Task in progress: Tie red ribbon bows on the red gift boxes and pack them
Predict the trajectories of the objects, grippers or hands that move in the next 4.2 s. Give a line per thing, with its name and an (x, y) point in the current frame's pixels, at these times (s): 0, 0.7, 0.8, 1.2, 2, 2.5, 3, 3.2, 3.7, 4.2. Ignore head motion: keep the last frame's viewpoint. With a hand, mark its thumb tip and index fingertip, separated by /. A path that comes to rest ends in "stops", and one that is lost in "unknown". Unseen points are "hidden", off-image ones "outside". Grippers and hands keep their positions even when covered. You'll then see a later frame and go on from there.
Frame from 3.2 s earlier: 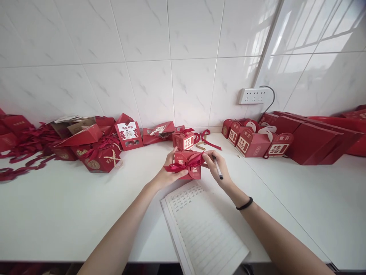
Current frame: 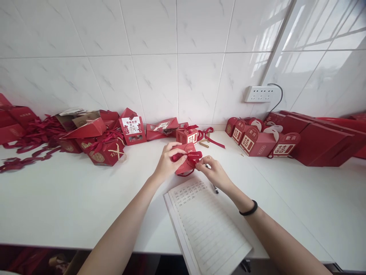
left hand: (185, 155)/(186, 155) (182, 154)/(182, 155) (183, 154)/(182, 155) (184, 158)/(185, 156) (181, 153)/(177, 160) (183, 166)/(177, 174) (175, 181)/(171, 186) (172, 179)/(166, 183) (187, 157)/(185, 158) (185, 159)/(183, 160)
right hand: (197, 163)/(199, 170) (199, 165)/(207, 173) (201, 165)/(210, 173) (195, 166)/(200, 155) (195, 155)/(200, 145) stops

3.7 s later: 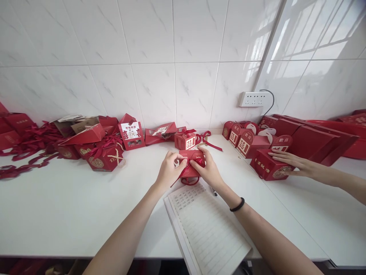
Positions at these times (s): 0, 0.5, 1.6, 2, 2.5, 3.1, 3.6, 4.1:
left hand: (186, 161)/(184, 162) (183, 162)/(182, 163) (178, 162)/(180, 162) (179, 162)/(181, 163) (181, 168)/(184, 163) (183, 162)/(183, 163) stops
right hand: (192, 160)/(197, 148) (192, 160)/(197, 148) (203, 163)/(199, 159) (202, 164)/(196, 161) (200, 164)/(198, 162) (202, 165)/(199, 161) (201, 165)/(198, 161) (199, 161)/(198, 163)

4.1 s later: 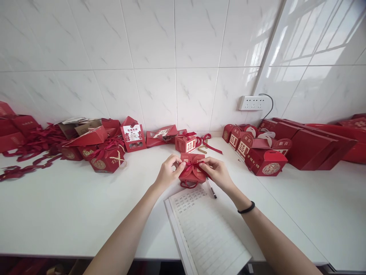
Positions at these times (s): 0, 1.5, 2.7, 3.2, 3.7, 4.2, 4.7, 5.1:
right hand: (199, 163)/(198, 164) (200, 160)/(203, 167) (193, 175)/(199, 156) (189, 182)/(196, 153) (189, 183)/(194, 155) (188, 183)/(194, 157) stops

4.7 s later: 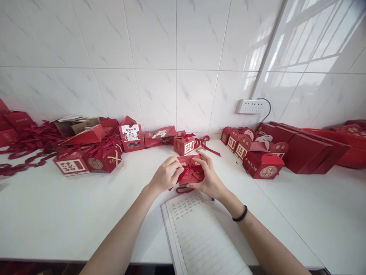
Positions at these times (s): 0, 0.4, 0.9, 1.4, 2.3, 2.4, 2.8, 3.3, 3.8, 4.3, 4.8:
red gift box with ribbon bow: (190, 170) (189, 172) (189, 174) (189, 173) (192, 178) (192, 177) (191, 176) (187, 174) (187, 173) (187, 176) (186, 177)
left hand: (181, 168)/(180, 174) (181, 168)/(179, 172) (185, 169)/(181, 173) (185, 167)/(181, 175) (193, 174)/(193, 172) (193, 175)/(193, 173) (191, 171)/(191, 171) (187, 167)/(187, 168) stops
right hand: (186, 187)/(192, 161) (185, 187)/(191, 162) (185, 189)/(191, 162) (197, 170)/(202, 173) (198, 168)/(196, 169) (199, 167)/(197, 170) (197, 167)/(197, 173) (196, 175)/(199, 188) (198, 180)/(206, 192) (197, 184)/(203, 194) (203, 166)/(207, 178)

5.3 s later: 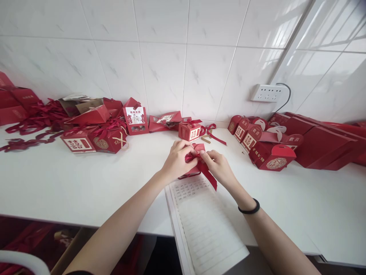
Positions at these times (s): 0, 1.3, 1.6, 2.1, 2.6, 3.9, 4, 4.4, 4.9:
left hand: (195, 157)/(195, 158) (195, 157)/(196, 158) (197, 157)/(196, 158) (197, 159)/(195, 162) (195, 156)/(185, 147) (188, 148)/(179, 156) stops
right hand: (199, 150)/(207, 166) (202, 152)/(202, 156) (200, 155)/(200, 157) (201, 154)/(200, 159) (204, 151)/(204, 155) (205, 152)/(208, 158) (205, 152)/(208, 158) (206, 152)/(209, 157) (196, 170)/(206, 138)

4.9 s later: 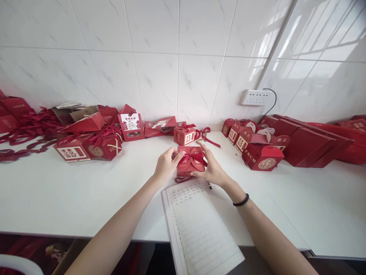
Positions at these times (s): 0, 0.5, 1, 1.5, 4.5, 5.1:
pen with black ends: (209, 183) (209, 183) hidden hidden hidden (194, 187)
left hand: (184, 153)/(176, 160) (185, 154)/(180, 153) (194, 171)/(197, 178) (193, 182)/(198, 186) unknown
right hand: (190, 174)/(199, 143) (189, 171)/(205, 141) (190, 174)/(211, 145) (191, 177)/(212, 147) unknown

